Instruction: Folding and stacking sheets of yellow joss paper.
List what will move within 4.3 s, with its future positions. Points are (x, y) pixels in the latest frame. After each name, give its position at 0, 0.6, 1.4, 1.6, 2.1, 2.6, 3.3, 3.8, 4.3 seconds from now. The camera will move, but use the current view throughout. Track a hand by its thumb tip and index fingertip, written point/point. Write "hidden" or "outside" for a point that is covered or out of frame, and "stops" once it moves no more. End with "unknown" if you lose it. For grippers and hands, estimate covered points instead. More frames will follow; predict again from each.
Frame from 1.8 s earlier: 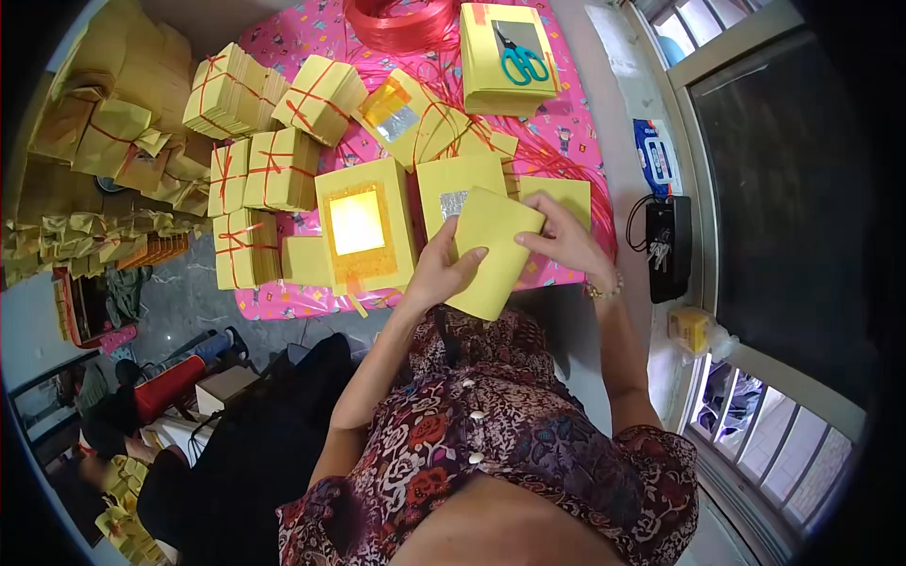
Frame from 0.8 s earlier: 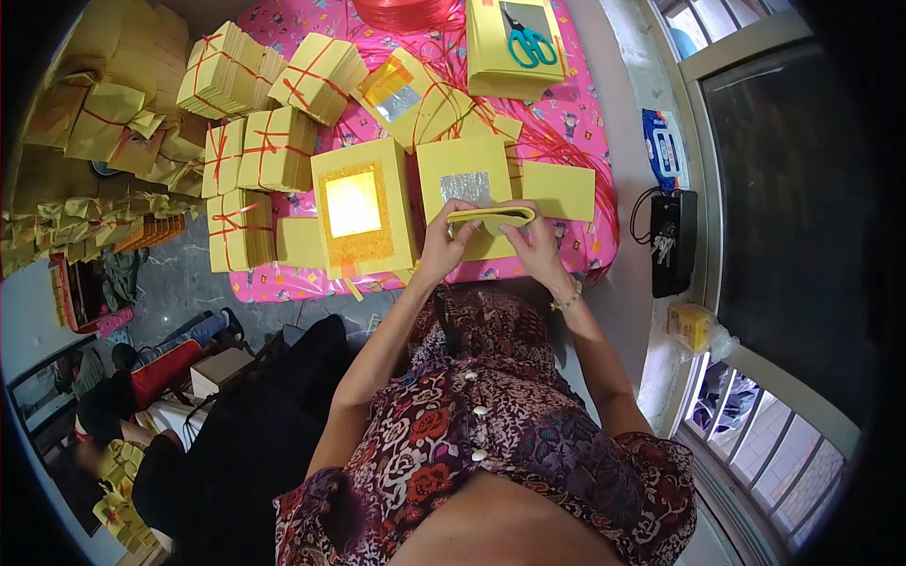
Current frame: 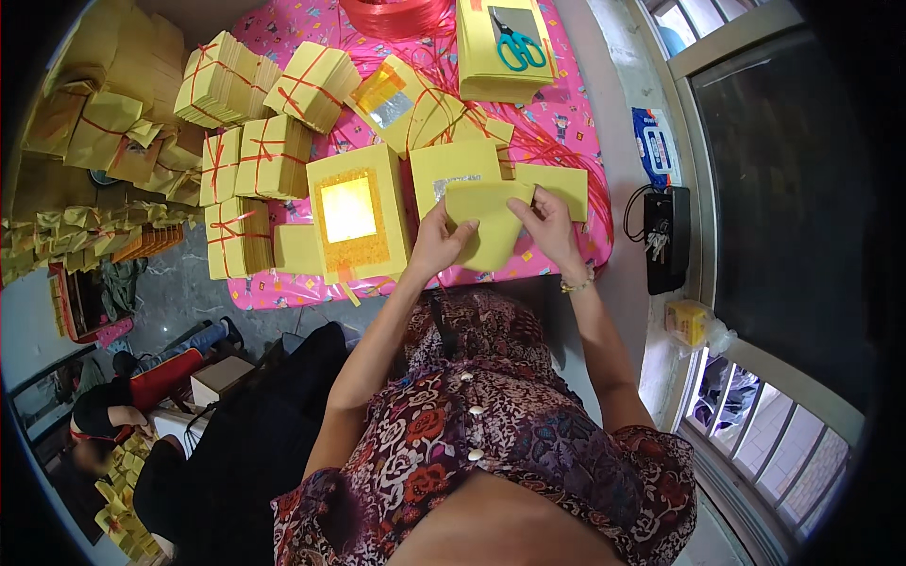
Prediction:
folded yellow joss paper sheaf: (488, 222) (485, 242) (476, 223) (478, 219) (473, 203) (526, 190) (543, 189) stops
left hand: (475, 221)/(473, 197) (472, 238)/(474, 211) (457, 220)/(457, 194) (455, 217)/(455, 188) (447, 204)/(444, 181) (456, 211)/(440, 179) (352, 266)/(344, 253) (376, 280)/(370, 262) (372, 260)/(368, 259)
right hand: (510, 204)/(507, 192) (515, 201)/(505, 211) (495, 227)/(484, 240) (494, 235)/(483, 244) (485, 256)/(474, 258) (554, 203)/(551, 198) (546, 197)/(555, 187) (411, 275)/(405, 254) (404, 251)/(413, 247)

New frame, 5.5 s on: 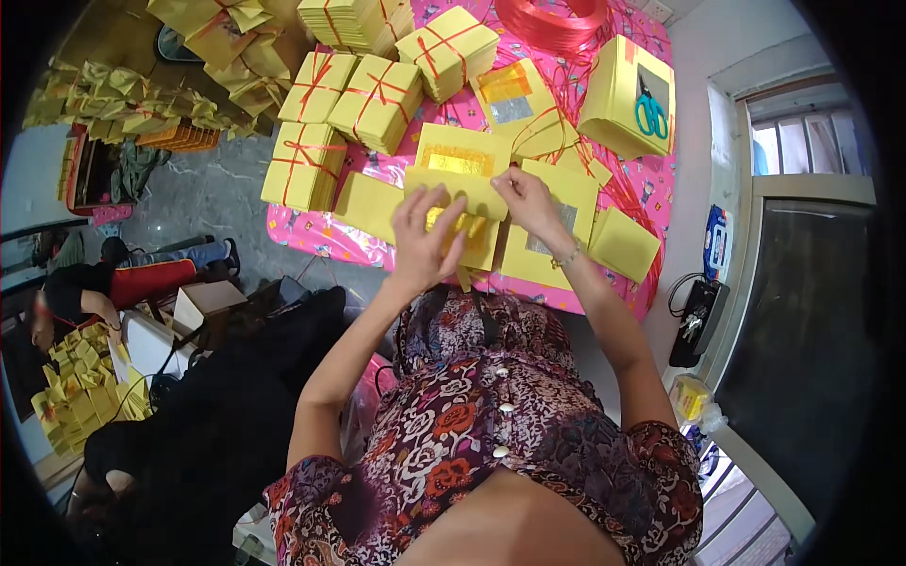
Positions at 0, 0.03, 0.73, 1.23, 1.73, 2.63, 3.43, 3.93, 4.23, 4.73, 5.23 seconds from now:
gold-foil yellow joss paper sheaf: (459, 184) (459, 178) (465, 162) (466, 164) (470, 166) (477, 168) (473, 167) (469, 161) (443, 168) (367, 207) (375, 203)
left hand: (459, 232)/(459, 197) (465, 236)/(467, 199) (492, 214)/(489, 169) unknown
right hand: (492, 185)/(496, 191) (494, 176)/(497, 181) (481, 133)/(477, 125) (476, 136)/(467, 134) (480, 138)/(471, 135) (499, 206)/(507, 200) (486, 206)/(497, 184) (490, 197)/(494, 179) (469, 210)/(472, 187) (479, 239)/(478, 219) (473, 268)/(475, 245)

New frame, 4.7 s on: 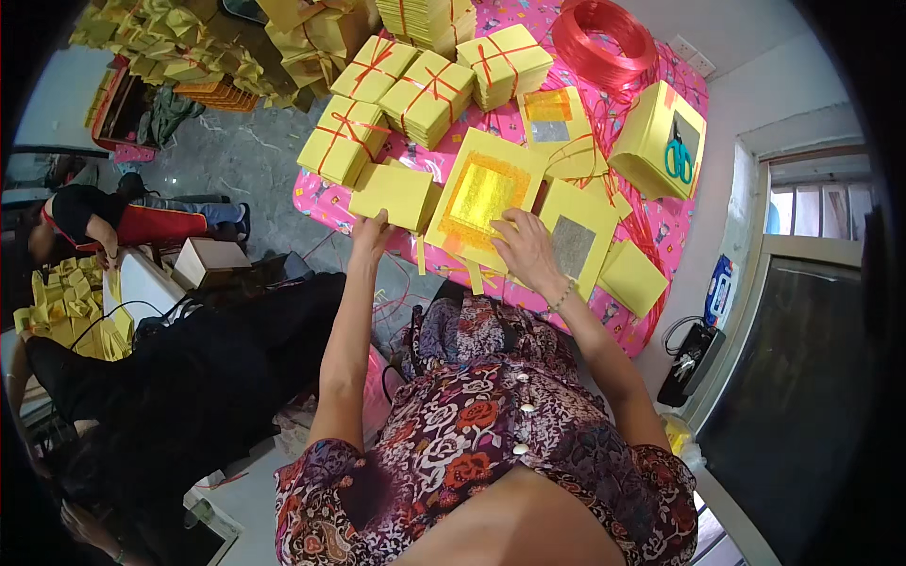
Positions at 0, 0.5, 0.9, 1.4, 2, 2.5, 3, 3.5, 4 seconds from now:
gold-foil yellow joss paper sheaf: (486, 198) (486, 198) (488, 194) (487, 194) (487, 194) (487, 192) (486, 194) (485, 197) (491, 171)
left hand: (384, 208)/(379, 200) (376, 208)/(352, 205) (448, 243)/(449, 224) (448, 241)/(446, 234) (446, 244)/(450, 235) (447, 239)/(448, 235) (448, 236)/(445, 232) (474, 250)/(479, 223) (512, 215)/(514, 170)
right hand: (494, 243)/(496, 224) (483, 270)/(489, 248) (490, 254)/(498, 252) (483, 268)/(492, 245) (485, 254)/(503, 247) (488, 256)/(502, 247) (482, 258)/(491, 244) (494, 224)/(504, 220) (512, 169)/(522, 161)

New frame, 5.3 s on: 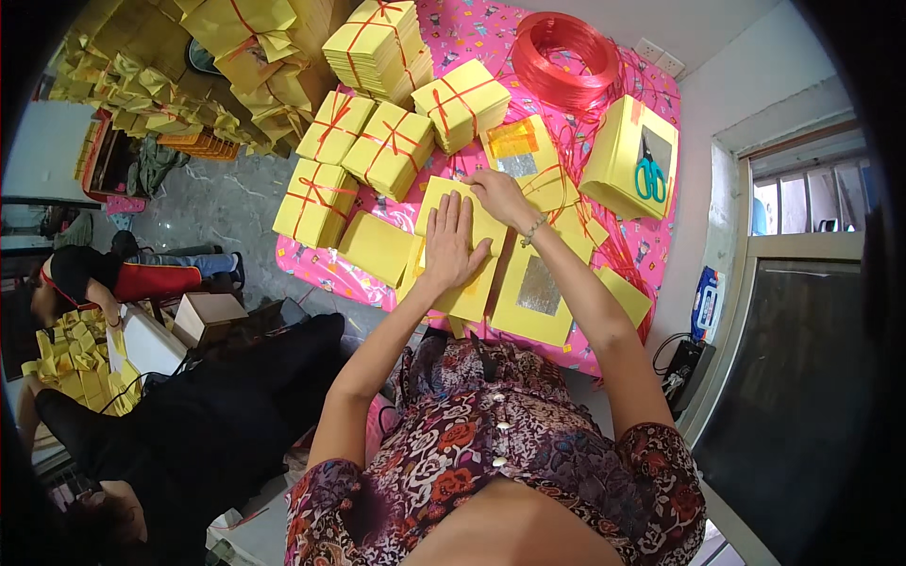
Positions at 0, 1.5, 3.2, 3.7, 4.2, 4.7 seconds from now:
gold-foil yellow joss paper sheaf: (464, 215) (462, 216) (442, 223) (372, 245) stops
left hand: (488, 241)/(464, 198) (484, 240)/(456, 197) (449, 216)/(412, 207) (372, 243)/(369, 237) (378, 249)/(362, 244) (370, 281)/(349, 279)
right hand: (472, 186)/(468, 180) (486, 225)/(490, 217) (465, 244)/(468, 229) (470, 288)/(478, 257) (467, 314)/(470, 288) (469, 312)/(472, 290)

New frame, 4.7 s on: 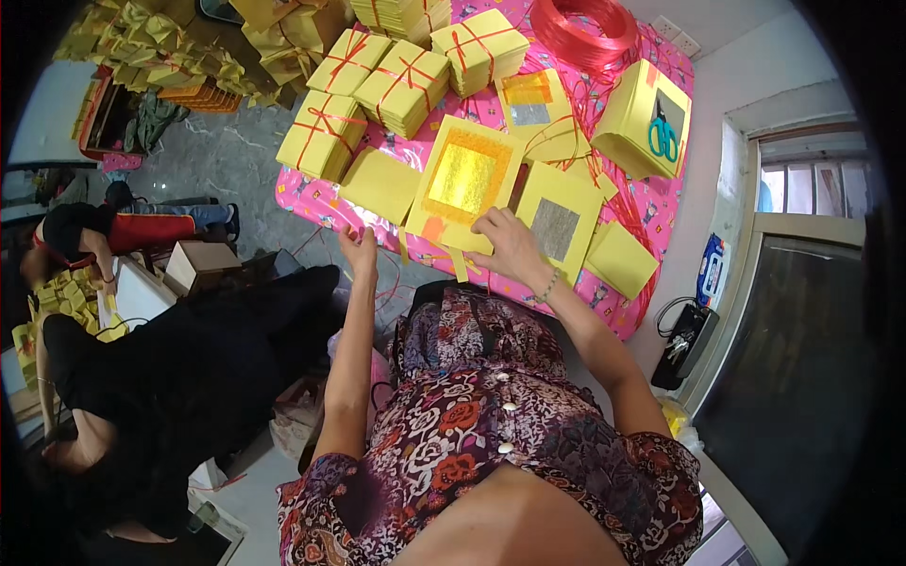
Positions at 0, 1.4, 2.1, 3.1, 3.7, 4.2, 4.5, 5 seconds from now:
left hand: (367, 227)/(346, 225) (434, 250)/(439, 224) (435, 227)/(435, 223) (435, 225)/(436, 222) (429, 239)/(435, 226) stops
right hand: (472, 256)/(477, 233) (471, 254)/(479, 240) (467, 241)/(480, 236) (462, 242)/(473, 233) (461, 240)/(480, 234) (461, 240)/(479, 234) (461, 240)/(482, 235) (463, 251)/(478, 235)

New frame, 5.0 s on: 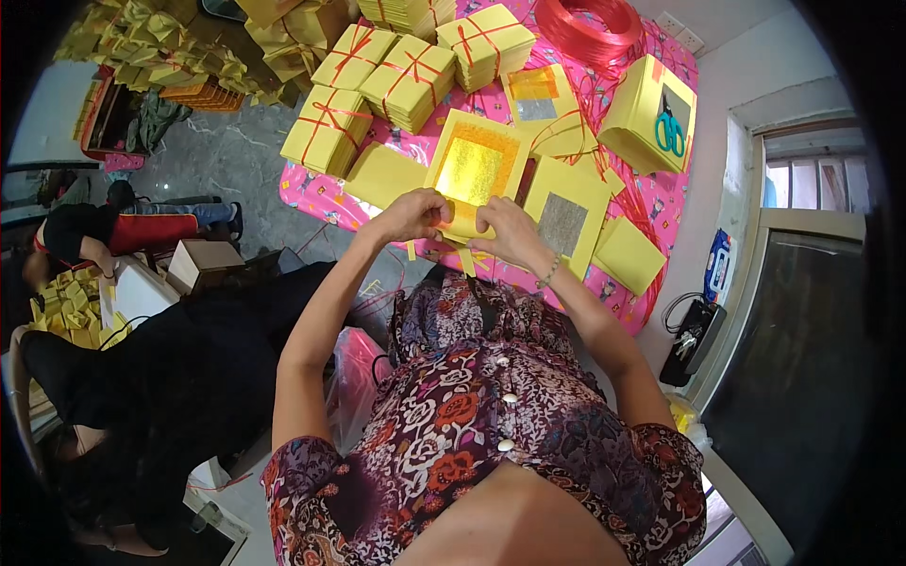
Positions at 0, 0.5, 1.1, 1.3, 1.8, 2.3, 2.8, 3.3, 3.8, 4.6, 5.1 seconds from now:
gold-foil yellow joss paper sheaf: (474, 171) (473, 172) (473, 173) (474, 173) (480, 148) (480, 150) (479, 150) (480, 148) (486, 150) (488, 147) (463, 141)
left hand: (435, 238)/(443, 219) (437, 235)/(441, 220) (446, 221)/(448, 208) (453, 218)/(463, 183) (499, 198)/(503, 153) unknown
right hand: (472, 246)/(488, 229) (469, 245)/(485, 227) (476, 228)/(483, 215) (487, 192)/(494, 184) (504, 130)/(510, 124) (495, 129)/(491, 122) (493, 132)/(486, 123) (506, 149)/(510, 139) (500, 187)/(508, 184) (495, 190)/(499, 173) (480, 186)/(481, 169)

